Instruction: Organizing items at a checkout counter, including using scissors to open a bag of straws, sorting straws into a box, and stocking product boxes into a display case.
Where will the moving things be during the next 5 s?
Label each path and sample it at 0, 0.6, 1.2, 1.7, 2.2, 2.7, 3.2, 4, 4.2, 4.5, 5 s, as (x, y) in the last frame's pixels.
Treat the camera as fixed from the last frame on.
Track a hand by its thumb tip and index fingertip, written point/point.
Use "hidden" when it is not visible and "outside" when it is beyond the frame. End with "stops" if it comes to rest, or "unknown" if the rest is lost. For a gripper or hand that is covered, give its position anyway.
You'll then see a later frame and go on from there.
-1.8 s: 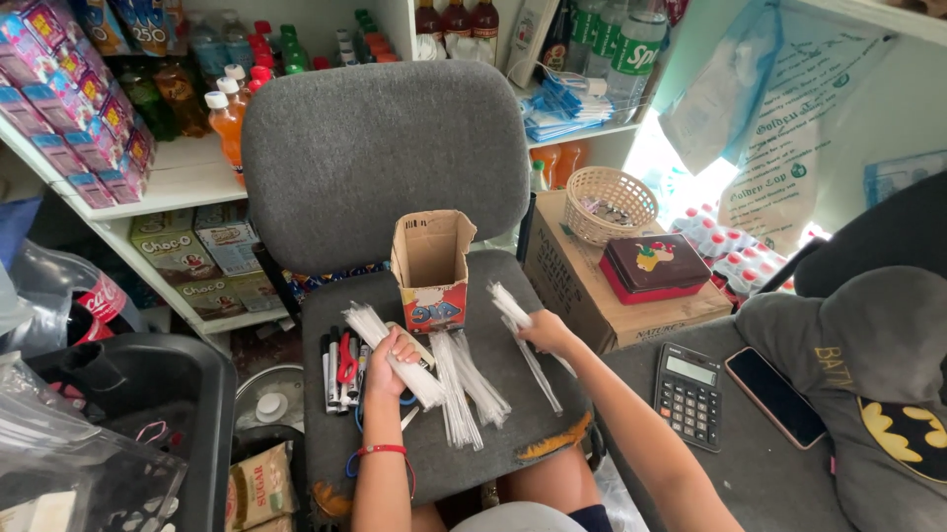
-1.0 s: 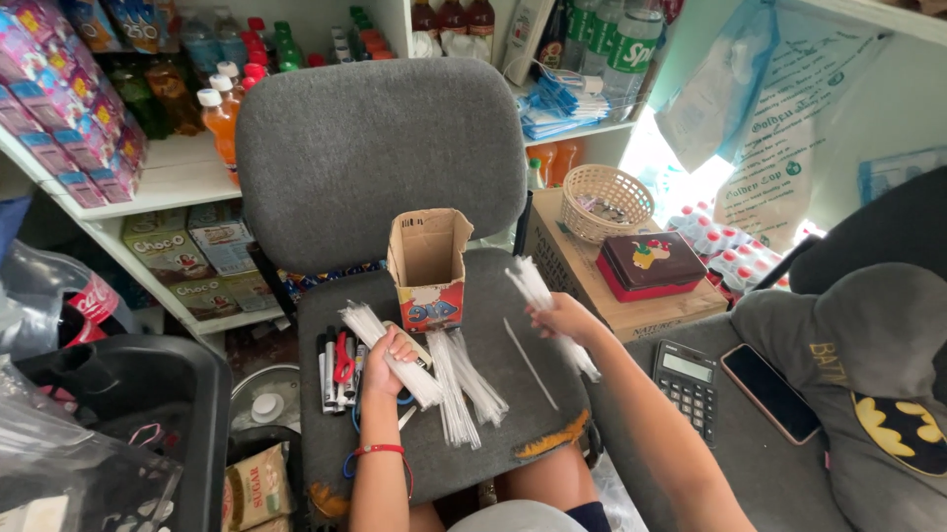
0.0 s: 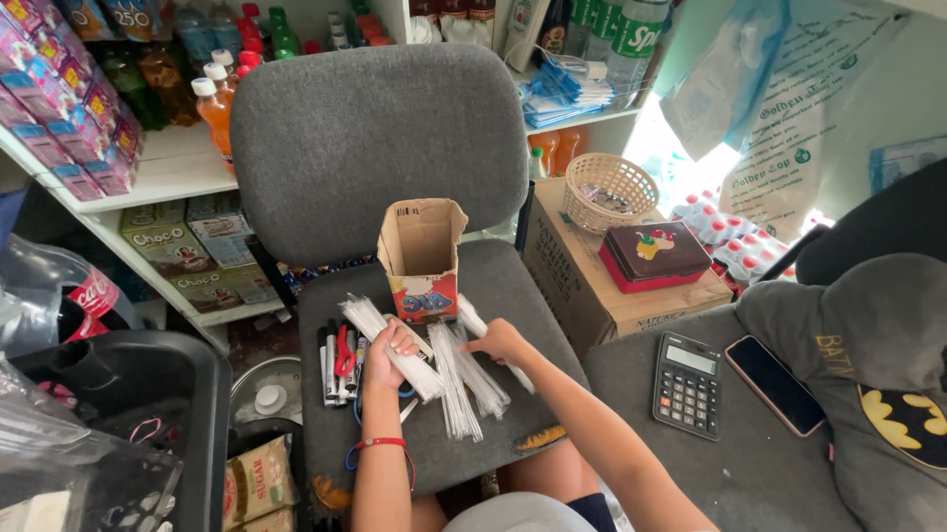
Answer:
thick bundle of white wrapped straws: (392, 347) (393, 348) (393, 348) (394, 349) (407, 354) (429, 332) (498, 292) (500, 288) (502, 299) (502, 302) (503, 289)
bundle of white wrapped straws: (493, 341) (514, 325) (480, 326) (504, 321) (531, 292) (542, 273) (530, 280) hidden hidden hidden hidden
left hand: (394, 318)/(390, 330) (394, 317)/(391, 327) (395, 318)/(392, 330) (394, 317)/(392, 333) (420, 334)/(413, 350) (445, 313)/(444, 328) (535, 301)/(502, 273) (523, 290)/(500, 281) (525, 301)/(497, 284) (525, 308)/(499, 288) (513, 313)/(505, 304)
right hand: (465, 347)/(484, 339) (492, 321)/(493, 327) (462, 343)/(486, 333) (483, 318)/(497, 320) (514, 290)/(513, 284) (523, 265)/(521, 270) (515, 295)/(519, 291) (495, 344)/(511, 285) (487, 352)/(497, 309) (530, 269)/(524, 239) (456, 286)/(467, 263)

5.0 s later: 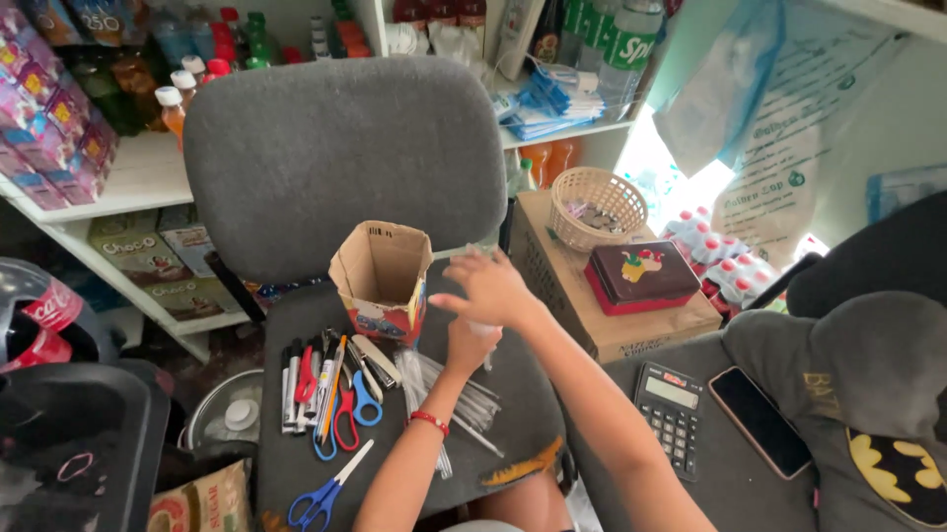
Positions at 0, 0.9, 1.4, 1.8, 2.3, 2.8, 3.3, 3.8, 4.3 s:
thick bundle of white wrapped straws: (481, 303) (378, 240) (377, 260) (377, 275) stops
loose bunch of clear wrapped straws: (447, 403) (447, 403) (447, 403) (447, 403) (429, 407) (461, 381) (462, 331) (505, 311) (520, 294)
small bunch of wrapped straws: hidden hidden hidden hidden hidden hidden hidden (451, 341) (438, 278)
left hand: (494, 326)/(486, 317) (403, 240)/(391, 239) (342, 293)/(360, 271) (313, 294)/(322, 282) (404, 409)/(393, 398) (464, 392)/(459, 373) (448, 334)/(442, 315) (461, 342)/(446, 345) (461, 272)/(467, 295)
right hand: (429, 300)/(445, 275) (365, 235)/(378, 224) (372, 309)/(379, 296) (363, 272)/(370, 227) (451, 391)/(455, 377) (457, 387)/(475, 382) (448, 333)/(456, 311) (490, 311)/(490, 314) (503, 288)/(504, 288)

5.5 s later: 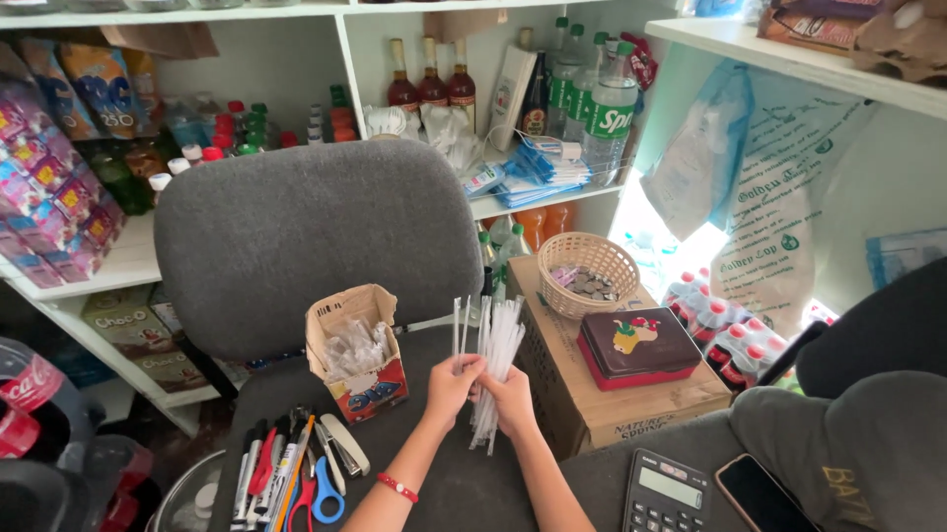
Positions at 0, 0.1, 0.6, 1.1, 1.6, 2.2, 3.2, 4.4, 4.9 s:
loose bunch of clear wrapped straws: (496, 372) (497, 372) (524, 364) (530, 355) (544, 355) (558, 353) (551, 351) stops
small bunch of wrapped straws: (460, 343) (465, 344) (439, 349) (482, 336) (482, 322) (516, 325) (508, 323) (525, 322) (514, 317)
left hand: (483, 361)/(478, 360) (487, 363)/(481, 362) (447, 345)/(456, 350) (502, 354)/(502, 347) (495, 333)/(498, 345) (534, 345)/(534, 339) (532, 347)/(533, 346) (543, 341)/(543, 341) (539, 340)/(540, 344)
right hand: (469, 371)/(480, 374) (470, 370)/(481, 373) (505, 355)/(499, 360) (503, 352)/(503, 354) (519, 345)/(511, 347) (535, 342)/(528, 346) (523, 348)/(525, 353) (543, 339)/(532, 336) (530, 344)/(532, 343)

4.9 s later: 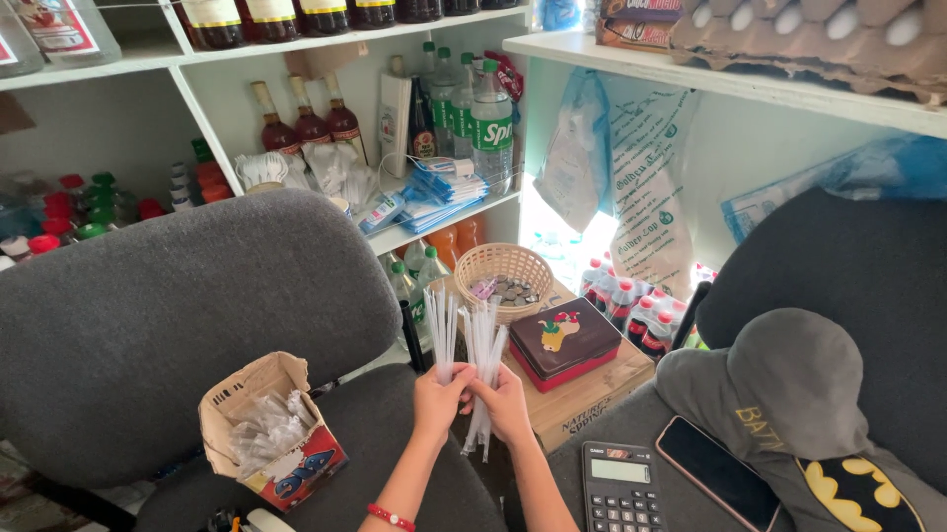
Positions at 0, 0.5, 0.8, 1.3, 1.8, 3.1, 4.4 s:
small bunch of wrapped straws: (442, 352) (420, 351) (418, 345) (384, 347) (396, 363) (356, 372) (427, 360)
left hand: (472, 368)/(474, 371) (449, 362)/(450, 362) (435, 356)/(448, 365) (398, 344)/(418, 366) (439, 361)/(429, 394) (382, 358)/(395, 362) (460, 376)/(457, 369)
right hand: (464, 375)/(466, 374) (467, 378)/(470, 376) (470, 373)/(474, 376) (461, 382)/(458, 394) (468, 370)/(458, 375) (476, 364)/(469, 377) (458, 371)/(454, 378)

